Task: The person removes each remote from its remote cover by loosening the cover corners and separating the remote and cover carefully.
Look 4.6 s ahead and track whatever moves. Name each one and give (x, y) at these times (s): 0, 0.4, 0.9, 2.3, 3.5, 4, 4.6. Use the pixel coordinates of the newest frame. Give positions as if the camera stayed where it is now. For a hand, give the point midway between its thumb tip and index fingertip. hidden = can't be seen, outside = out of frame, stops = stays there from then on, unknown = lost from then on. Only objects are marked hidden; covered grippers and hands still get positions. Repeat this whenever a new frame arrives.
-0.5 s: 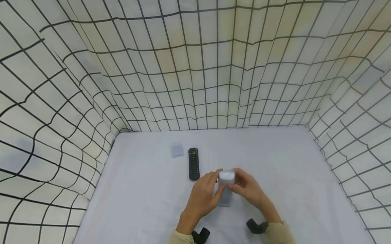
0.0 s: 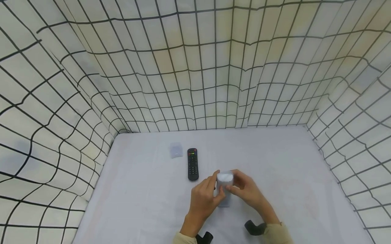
left hand: (212, 178) (210, 178) (208, 181) (206, 178) (206, 179) (204, 177) (201, 172)

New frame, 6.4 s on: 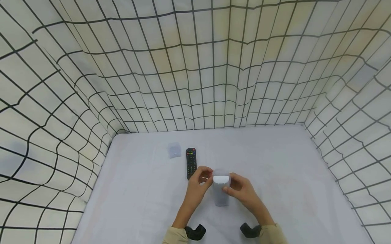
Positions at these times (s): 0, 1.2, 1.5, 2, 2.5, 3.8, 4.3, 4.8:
translucent remote cover: (221, 188) (223, 187) (222, 188) (222, 189) (222, 192) (222, 195) stops
left hand: (207, 173) (208, 175) (208, 176) (208, 178) (208, 181) (208, 188) stops
right hand: (215, 182) (220, 177) (220, 177) (220, 179) (220, 183) (220, 188) (220, 191) (221, 193)

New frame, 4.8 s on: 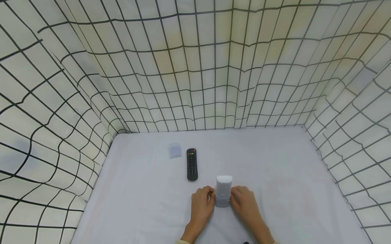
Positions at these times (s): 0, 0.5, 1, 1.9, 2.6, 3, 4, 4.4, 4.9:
white remote control: (223, 190) (223, 190) (224, 190) (223, 187) (225, 180) (226, 178) stops
translucent remote cover: (222, 197) (222, 198) (223, 198) (222, 198) (223, 193) (224, 189) (222, 185) stops
left hand: (208, 192) (208, 194) (208, 195) (207, 192) (208, 187) (209, 182) (208, 179) (208, 181) (208, 182)
right hand: (222, 193) (222, 195) (222, 197) (222, 193) (222, 188) (221, 184) stops

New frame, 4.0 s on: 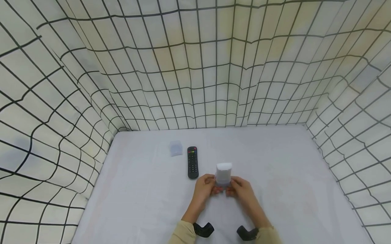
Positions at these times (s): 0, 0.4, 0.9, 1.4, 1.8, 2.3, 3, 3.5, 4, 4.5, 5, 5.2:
white remote control: (224, 174) (224, 174) (224, 175) (224, 176) (223, 173) (224, 175) (224, 175) (226, 176) (225, 177) (224, 176) (217, 171) (213, 169)
left hand: (209, 177) (209, 179) (209, 181) (209, 181) (209, 181) (209, 182) (209, 183) (209, 182) (212, 176) (217, 174) (210, 167) (204, 164)

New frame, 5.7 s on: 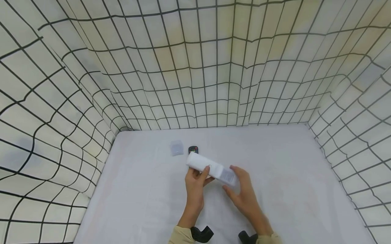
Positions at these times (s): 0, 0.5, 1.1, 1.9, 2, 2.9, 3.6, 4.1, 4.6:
white remote control: (211, 168) (213, 171) (215, 178) (217, 184) (217, 184) (217, 182) (220, 180) stops
translucent remote cover: (229, 177) (230, 178) (233, 181) (231, 184) (231, 184) (229, 175) (231, 172) (234, 171) (235, 172)
left hand: (199, 162) (200, 167) (199, 171) (210, 183) (210, 183) (210, 181) (212, 180) (214, 180) (215, 181)
right hand: (220, 176) (220, 177) (221, 181) (219, 185) (219, 184) (228, 178) (234, 174) (239, 172) (241, 170)

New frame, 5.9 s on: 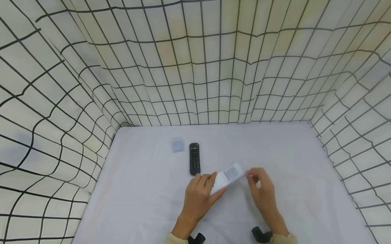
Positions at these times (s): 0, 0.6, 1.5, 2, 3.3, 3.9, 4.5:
translucent remote cover: (235, 172) (233, 177) (235, 179) (234, 179) (239, 179) (239, 180) (241, 183)

